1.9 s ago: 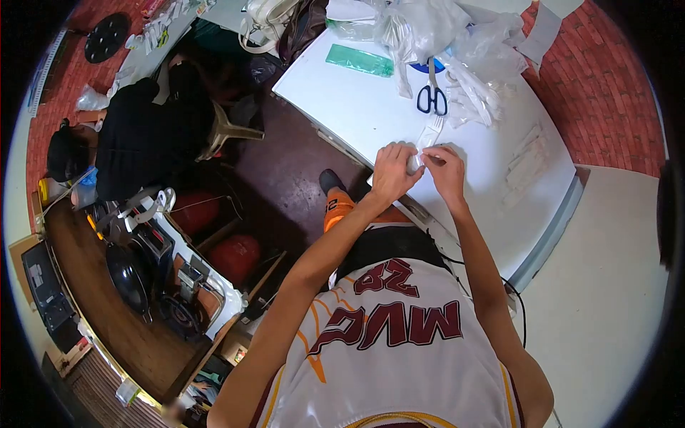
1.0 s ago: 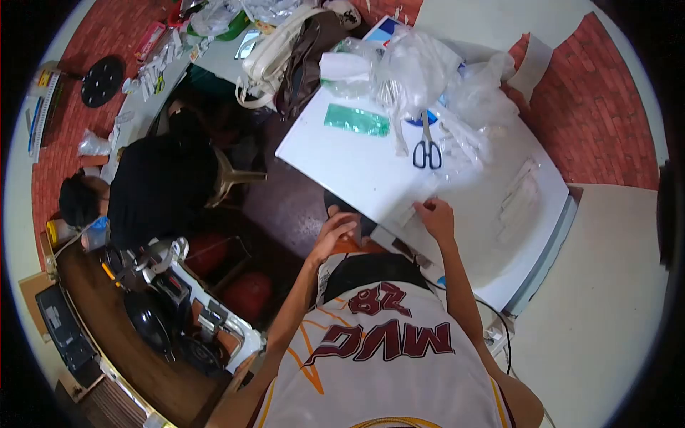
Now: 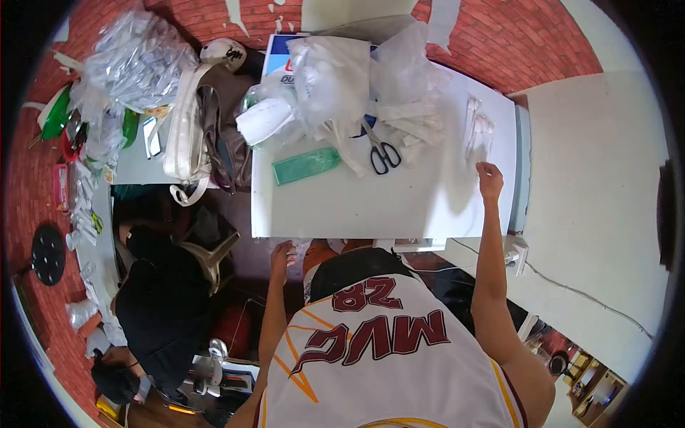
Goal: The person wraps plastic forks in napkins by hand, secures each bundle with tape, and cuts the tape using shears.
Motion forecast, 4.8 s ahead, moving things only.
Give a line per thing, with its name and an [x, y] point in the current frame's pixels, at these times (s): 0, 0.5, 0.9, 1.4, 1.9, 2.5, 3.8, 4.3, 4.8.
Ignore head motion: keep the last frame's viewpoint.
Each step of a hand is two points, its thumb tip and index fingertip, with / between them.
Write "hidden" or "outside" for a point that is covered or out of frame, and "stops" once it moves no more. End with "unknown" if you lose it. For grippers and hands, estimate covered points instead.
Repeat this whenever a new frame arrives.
napkin-wrapped fork in clear sleeve: hidden [476, 140] [471, 154] [425, 207] [372, 235] [397, 224] [430, 195] stops
left hand: [289, 244]/[291, 241] [295, 260]/[296, 259] [339, 252]/[337, 247] [394, 213]/[400, 208] [342, 222]/[345, 216] [392, 218]/[397, 207] [413, 232]/[419, 222] [422, 222]/[420, 219] [425, 219]/[423, 216]
right hand: [477, 163]/[481, 163] [467, 157]/[479, 156] [461, 174]/[470, 169] [423, 218]/[421, 203] [385, 238]/[380, 250] [418, 251]/[401, 262] [427, 229]/[426, 221] [431, 219]/[427, 219] [432, 219]/[428, 218]

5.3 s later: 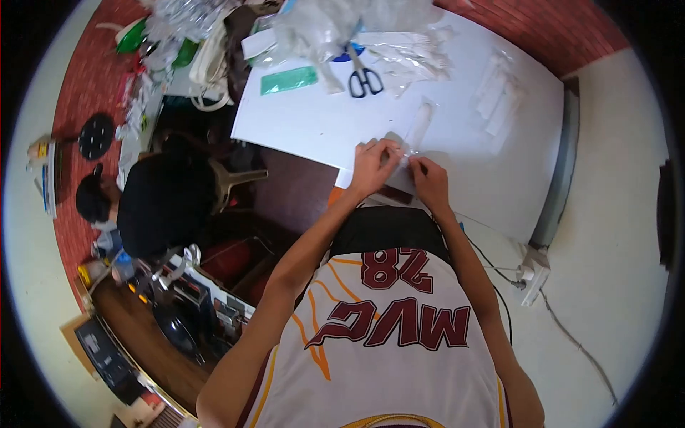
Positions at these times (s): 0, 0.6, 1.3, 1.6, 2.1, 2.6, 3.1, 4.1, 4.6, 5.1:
napkin-wrapped fork in clear sleeve: [417, 129] [397, 121] [399, 130] [410, 131] [413, 125] stops
left hand: [399, 154]/[396, 149] [394, 152]/[394, 145] [391, 156]/[390, 151] [399, 166]/[405, 150] [396, 154]/[401, 142] [411, 154]/[408, 140] [415, 158]/[407, 140] [413, 157]/[406, 139] [411, 158]/[406, 138] [401, 177]/[390, 141]
right hand: [411, 159]/[412, 166] [353, 133]/[361, 133] [239, 140]/[237, 137] [244, 115]/[249, 114] [436, 138]/[431, 139] [435, 141]/[428, 141] [426, 139]/[426, 137] [418, 145]/[418, 140] [411, 148]/[418, 139] [407, 149]/[431, 134]

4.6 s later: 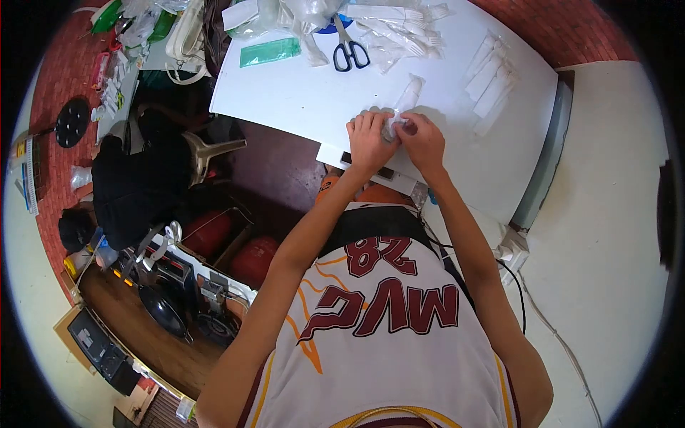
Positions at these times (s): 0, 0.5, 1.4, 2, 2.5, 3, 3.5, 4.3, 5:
napkin-wrapped fork in clear sleeve: [404, 106] [403, 106] [373, 40] hidden hidden hidden hidden hidden hidden
napkin-wrapped fork in clear sleeve: hidden hidden hidden [488, 79] [480, 77] [329, 89] [325, 107] [407, 79] [397, 105]
left hand: [396, 135]/[391, 115] [385, 155]/[375, 118] [261, 152]/[262, 145] [234, 134]/[240, 129] [214, 143]/[221, 135] [291, 97]/[290, 60] [325, 131]/[336, 120] [346, 123]/[350, 116] [379, 147]/[385, 137]
right hand: [396, 125]/[403, 117] [392, 127]/[417, 112] [379, 42]/[385, 48] [465, 91]/[484, 98] [491, 77]/[501, 82] [352, 65]/[356, 59] [340, 95]/[343, 90] [407, 94]/[411, 74] [385, 152]/[391, 145]

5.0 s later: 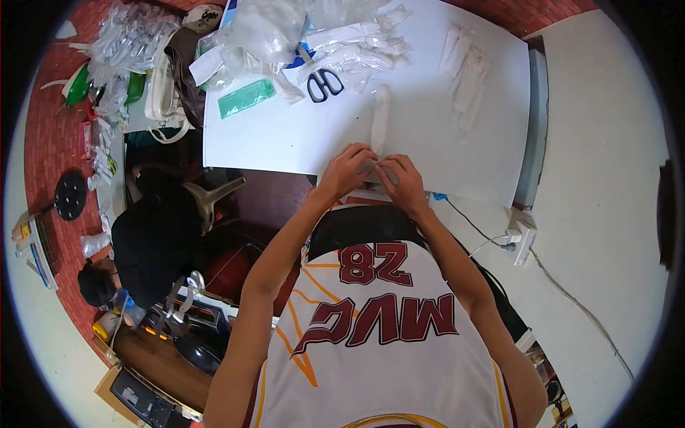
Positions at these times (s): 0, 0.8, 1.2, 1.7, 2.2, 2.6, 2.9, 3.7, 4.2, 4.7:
napkin-wrapped fork in clear sleeve: [379, 124] [414, 95] [420, 86] [398, 110] [389, 123] [389, 117] [389, 112] [377, 106] [370, 105] [378, 106]
left hand: [371, 168]/[374, 158] [392, 114]/[394, 103] [412, 105]/[412, 94] [383, 140]/[390, 135] [375, 150]/[372, 145] [379, 145]/[375, 137] [377, 139]/[376, 135] [380, 146]/[378, 136] [374, 148]/[369, 136] [388, 153]/[386, 132]
right hand: [378, 172]/[382, 164] [405, 119]/[410, 111] [431, 97]/[426, 83] [402, 146]/[402, 137] [391, 152]/[392, 146] [391, 142]/[395, 134] [391, 138]/[399, 129] [218, 175]/[206, 167] [208, 169]/[205, 167] [237, 105]/[240, 103]

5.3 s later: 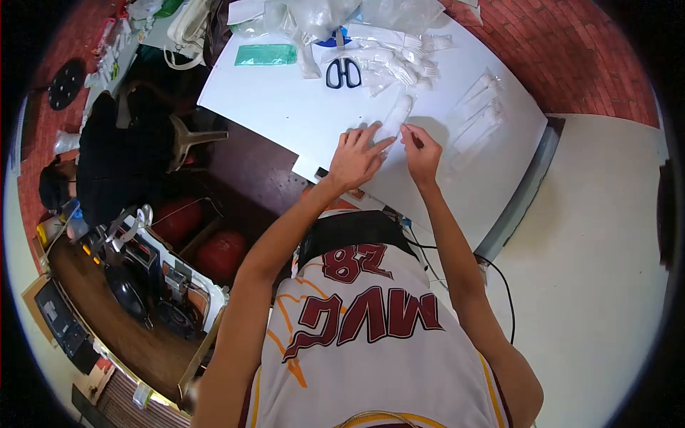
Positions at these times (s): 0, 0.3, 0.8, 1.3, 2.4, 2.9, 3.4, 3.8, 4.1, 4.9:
left hand: [382, 157]/[395, 139] [387, 157]/[395, 139] [387, 158]/[390, 141] [379, 168]/[386, 150] [376, 158]/[382, 138] [373, 156]/[382, 150] [380, 145]/[377, 130] [379, 156]/[382, 136] [377, 163]/[375, 144] [377, 156]/[378, 146]
right hand: [404, 129]/[404, 126] [399, 132]/[400, 128] [391, 132]/[394, 126] [388, 138]/[392, 128] [391, 127]/[393, 126] [391, 131]/[391, 127] [395, 131]/[392, 128] [392, 135]/[391, 129] [384, 142]/[389, 129] [386, 139]/[387, 136]

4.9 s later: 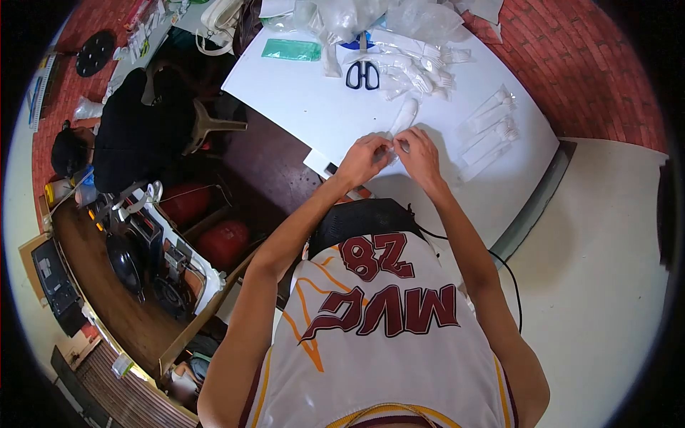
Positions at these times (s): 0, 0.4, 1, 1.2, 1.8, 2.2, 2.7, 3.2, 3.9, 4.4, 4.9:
napkin-wrapped fork in clear sleeve: [402, 122] [402, 123] [400, 122] [400, 125] [403, 120] [404, 118] [403, 118] [404, 117] [378, 135] [452, 105] hidden
left hand: [387, 157]/[389, 147] [389, 149]/[388, 145] [385, 161]/[390, 144] [372, 169]/[384, 149] [390, 141]/[385, 133] [390, 138]/[386, 126] [392, 141]/[392, 127] [393, 144]/[391, 127] [301, 192]/[303, 186] [289, 151]/[294, 147] [266, 132]/[274, 128]
right hand: [397, 142]/[399, 140] [404, 132]/[405, 130] [403, 135]/[402, 131] [403, 135]/[402, 129] [403, 134]/[402, 129] [403, 130]/[403, 126] [400, 134]/[400, 131] [396, 150]/[392, 141] [375, 136]/[382, 143] [452, 109]/[464, 115] [477, 116]/[478, 122]

